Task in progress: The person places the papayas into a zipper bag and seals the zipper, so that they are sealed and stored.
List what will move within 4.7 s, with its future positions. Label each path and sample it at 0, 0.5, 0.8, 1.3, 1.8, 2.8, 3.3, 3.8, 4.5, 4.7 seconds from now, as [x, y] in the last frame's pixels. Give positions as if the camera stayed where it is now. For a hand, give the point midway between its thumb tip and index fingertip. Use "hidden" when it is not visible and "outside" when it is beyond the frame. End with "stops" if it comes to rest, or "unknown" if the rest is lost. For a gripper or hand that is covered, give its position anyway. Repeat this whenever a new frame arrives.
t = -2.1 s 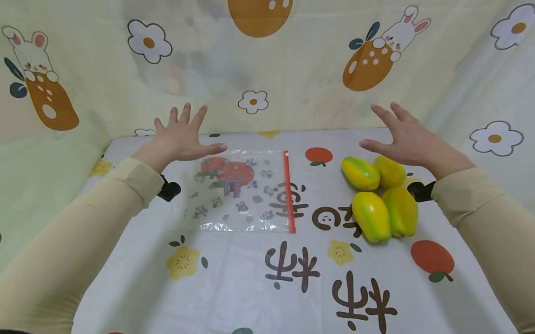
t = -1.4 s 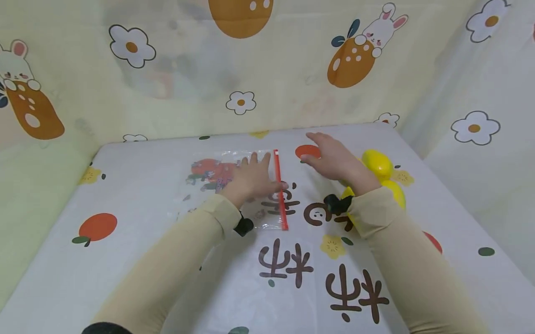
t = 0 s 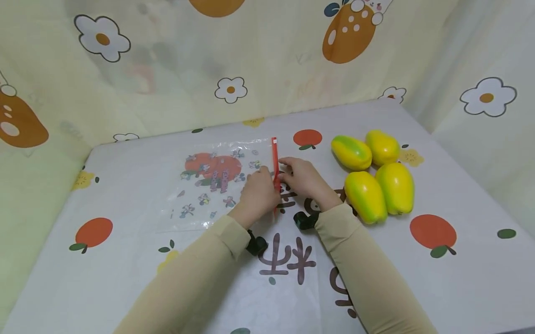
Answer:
clear zipper bag with red zip: [222, 184] [222, 182] [225, 180] [219, 172] [222, 174] [221, 176] stops
left hand: [282, 187] [280, 185] [276, 181] [259, 174] [262, 185] [267, 198] [268, 198] [268, 201] [269, 209] [269, 209]
right hand: [288, 167] [285, 173] [283, 179] [284, 178] [284, 179] [284, 179] [281, 177] [281, 172] [330, 160] [355, 156]

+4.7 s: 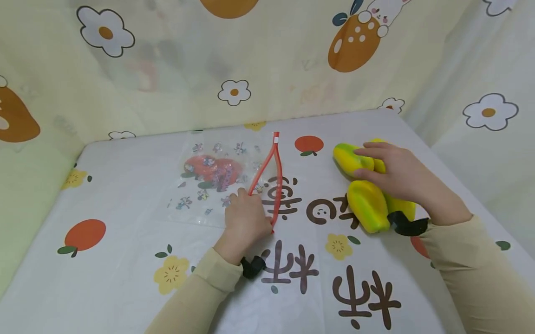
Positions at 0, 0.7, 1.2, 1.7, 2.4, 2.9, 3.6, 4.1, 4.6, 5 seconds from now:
yellow-green papaya: [400, 205] [400, 205] [400, 205] [403, 199] [406, 201] [420, 199] [409, 163] [335, 158] [292, 171] [278, 171]
right hand: [361, 163] [412, 158] [403, 172] [410, 176] [407, 180] [423, 177] [424, 148] [349, 146] [309, 159] [299, 161]

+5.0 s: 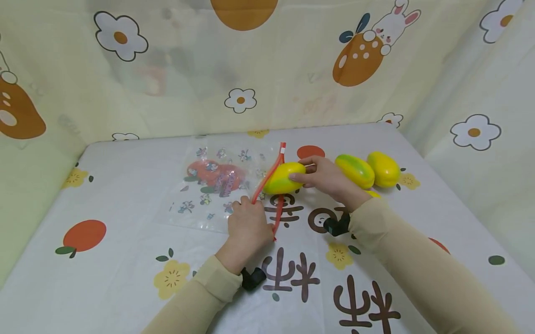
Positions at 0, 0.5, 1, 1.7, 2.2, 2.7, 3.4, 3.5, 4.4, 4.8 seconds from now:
yellow-green papaya: [283, 179] [271, 180] [267, 175] [255, 170] stops
yellow-green papaya: [371, 195] [371, 195] [371, 195] [371, 195] [371, 195] [371, 195] [371, 195] [378, 221] [374, 208] [348, 191]
right hand: [302, 170] [294, 174] [289, 172] [288, 174] [290, 176] [323, 170] [370, 191] [367, 195] [365, 188] [352, 175]

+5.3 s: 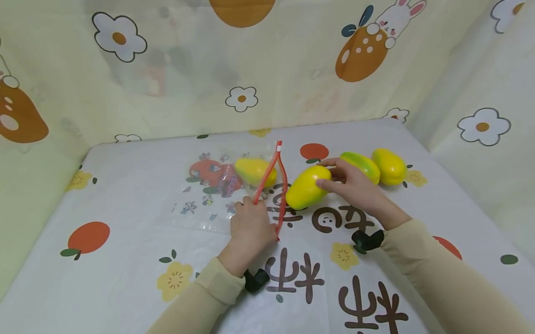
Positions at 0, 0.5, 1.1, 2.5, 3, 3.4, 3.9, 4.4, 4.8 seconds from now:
yellow-green papaya: [308, 187] [292, 188] [284, 189] [252, 185] [242, 182] stops
left hand: [277, 219] [278, 218] [279, 217] [282, 211] [282, 209] [282, 212] stops
right hand: [324, 174] [311, 178] [305, 183] [281, 185] [288, 188] [322, 177] [392, 152] [395, 149] [398, 159]

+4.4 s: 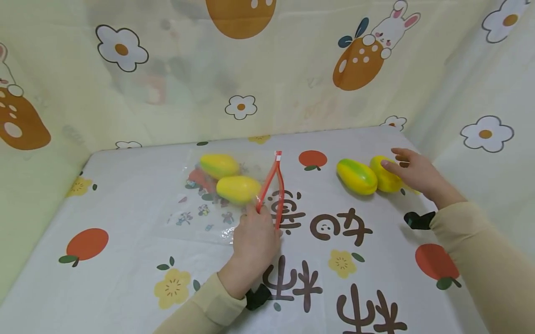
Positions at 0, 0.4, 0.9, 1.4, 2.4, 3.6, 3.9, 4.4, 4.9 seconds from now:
yellow-green papaya: [387, 173] [386, 173] [392, 173] [407, 148] [306, 180] [278, 206] [273, 206] [257, 206] [233, 209]
right hand: [392, 156] [396, 166] [405, 167] [422, 147] [322, 177] [296, 201] [293, 202] [285, 204] [281, 202]

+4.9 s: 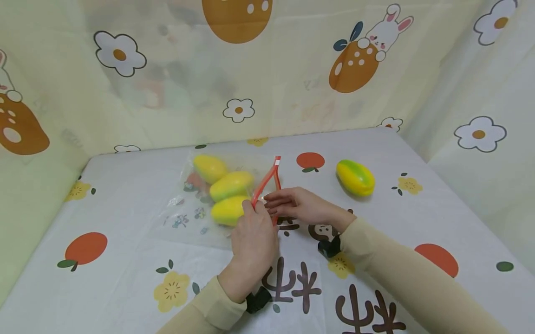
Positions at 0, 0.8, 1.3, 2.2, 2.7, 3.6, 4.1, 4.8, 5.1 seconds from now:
yellow-green papaya: [355, 177] [355, 177] [355, 177] [356, 176] [344, 176] [293, 194] [283, 200] [272, 201] [265, 202]
right hand: [279, 204] [366, 164] [364, 162] [366, 178] [357, 176] [312, 191] [303, 196] [289, 198] [284, 197]

